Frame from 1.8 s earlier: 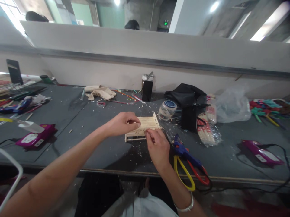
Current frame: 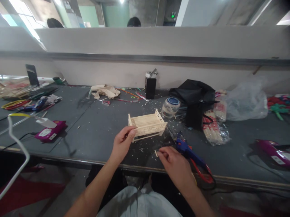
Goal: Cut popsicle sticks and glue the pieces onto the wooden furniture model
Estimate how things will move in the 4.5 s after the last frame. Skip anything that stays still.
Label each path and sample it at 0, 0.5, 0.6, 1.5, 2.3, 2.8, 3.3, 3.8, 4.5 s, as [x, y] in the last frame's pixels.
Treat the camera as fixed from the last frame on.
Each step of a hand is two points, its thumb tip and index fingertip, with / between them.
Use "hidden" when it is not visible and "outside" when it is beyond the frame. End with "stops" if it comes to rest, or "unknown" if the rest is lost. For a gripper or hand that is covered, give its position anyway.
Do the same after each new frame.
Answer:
short cut stick piece: [156, 154] [146, 148] [147, 148] [150, 150] [147, 155] [147, 150] hidden hidden [148, 148]
short cut stick piece: [126, 135] [131, 156] [134, 157] [148, 151] [147, 155] hidden hidden hidden hidden
left hand: [134, 131]/[136, 129] [128, 143]/[134, 142] [127, 141]/[138, 142] [152, 154]/[151, 159] [147, 157]/[149, 161] [135, 146]/[134, 143] [135, 134]/[139, 129] [135, 133]/[137, 131] [133, 136]/[134, 129]
right hand: [160, 152]/[160, 154] [146, 149]/[146, 153] [141, 153]/[139, 156] [150, 152]/[149, 154] [150, 156]/[145, 154] [148, 147]/[146, 148] [149, 145]/[145, 147] [148, 145]/[146, 148] [150, 145]/[149, 148]

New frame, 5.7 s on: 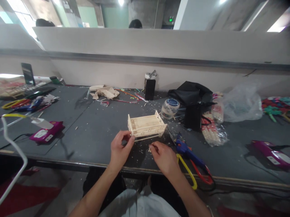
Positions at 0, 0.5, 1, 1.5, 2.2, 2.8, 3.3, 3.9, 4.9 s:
wooden stick furniture model: [146, 126] [146, 126] [146, 124] [142, 115] [144, 123] stops
left hand: [133, 137]/[132, 136] [131, 137]/[131, 136] [130, 132]/[130, 131] [129, 115]/[128, 116] [129, 126]/[128, 126] [131, 134]/[131, 132] [131, 136]/[131, 134] stops
right hand: [151, 146]/[151, 149] [191, 152]/[193, 145] [172, 138]/[173, 129] [158, 119]/[154, 113] [160, 129]/[160, 122] [145, 134]/[143, 136] [132, 152]/[130, 158] [135, 136]/[132, 133] [136, 136]/[135, 134]

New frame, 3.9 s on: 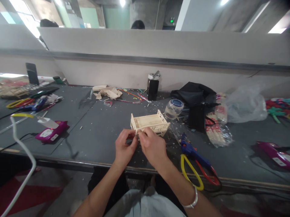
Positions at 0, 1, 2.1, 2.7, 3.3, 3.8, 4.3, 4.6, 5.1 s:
left hand: [136, 137]/[137, 135] [136, 137]/[138, 135] [137, 137]/[138, 135] [136, 136]/[137, 135] [137, 136]/[137, 135] [136, 136]/[137, 135] [135, 135]/[134, 132] [135, 138]/[135, 136] [146, 172]/[153, 167]
right hand: [141, 136]/[138, 133] [142, 136]/[140, 134] [141, 136]/[139, 134] [143, 136]/[140, 134] [143, 136]/[141, 136] [143, 136]/[141, 136] [157, 156]/[156, 163] [160, 154]/[159, 157] [156, 155]/[149, 152]

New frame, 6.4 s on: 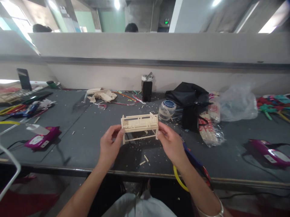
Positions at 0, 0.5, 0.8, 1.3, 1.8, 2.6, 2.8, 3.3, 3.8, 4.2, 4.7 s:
wooden stick furniture model: [140, 127] [141, 129] [141, 130] [140, 129] [141, 127] [139, 128] [136, 133] [133, 139] stops
blue hot glue gun: [190, 154] [190, 154] [190, 154] [190, 154] [193, 152] [196, 149] [203, 153] [200, 152] stops
scissors with red and yellow handles: [180, 172] [180, 172] [180, 172] [180, 172] [180, 172] [180, 172] [180, 172] [182, 154] [188, 150] [171, 136] [169, 128]
left hand: [123, 131]/[123, 129] [123, 128]/[123, 127] [124, 129]/[124, 128] [123, 129]/[124, 128] [123, 126]/[124, 126] [123, 128]/[122, 125] [120, 132]/[119, 129] [116, 134]/[117, 133] stops
right hand: [158, 131]/[155, 122] [159, 126]/[158, 122] [155, 126]/[155, 124] [152, 126]/[153, 131] [173, 122]/[171, 130] [201, 154]/[195, 147] [211, 156]/[204, 149] [187, 174]/[186, 156] [188, 171]/[185, 150] [177, 160]/[170, 141] [179, 152]/[170, 139]

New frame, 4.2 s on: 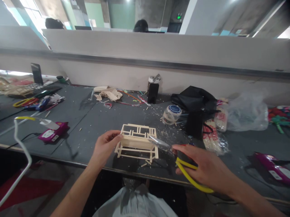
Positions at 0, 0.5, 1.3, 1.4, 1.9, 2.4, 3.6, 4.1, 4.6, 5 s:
scissors with red and yellow handles: [180, 156] [181, 153] [178, 149] [173, 150] [156, 147] [153, 144] [189, 164] [177, 162] [174, 159] [171, 157]
left hand: [123, 135]/[123, 134] [123, 135]/[123, 134] [122, 136]/[122, 134] [122, 136]/[122, 134] [122, 135]/[123, 134] [122, 135]/[122, 134] [116, 130]/[118, 130] [126, 128]/[129, 123] [126, 135]/[131, 128] [128, 138]/[131, 131]
right hand: [178, 166]/[173, 148] [181, 160]/[173, 145] [176, 156]/[170, 143] [172, 156]/[166, 143] [160, 151]/[152, 140] [160, 148]/[150, 139] [189, 170]/[187, 159] [179, 164]/[178, 156] [176, 163]/[175, 153] [174, 159]/[172, 150]

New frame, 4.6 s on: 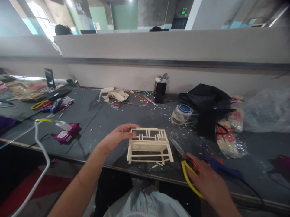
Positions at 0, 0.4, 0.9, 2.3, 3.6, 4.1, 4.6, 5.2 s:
wooden stick furniture model: [150, 145] [151, 146] [151, 147] [150, 136] stops
scissors with red and yellow handles: [188, 162] [185, 159] [197, 167] stops
long wooden stick: hidden hidden hidden hidden hidden hidden [178, 156] [161, 158]
left hand: [137, 136]/[141, 128] [140, 139]/[142, 132] [142, 141]/[144, 133] [153, 173]/[150, 188] [148, 157]/[147, 162] [155, 166]/[157, 169] [176, 176]/[178, 189] [147, 165]/[153, 162]
right hand: [188, 165]/[187, 155] [186, 161]/[184, 151] [174, 144]/[170, 143] [166, 171]/[162, 171] [185, 124]/[187, 122] unknown

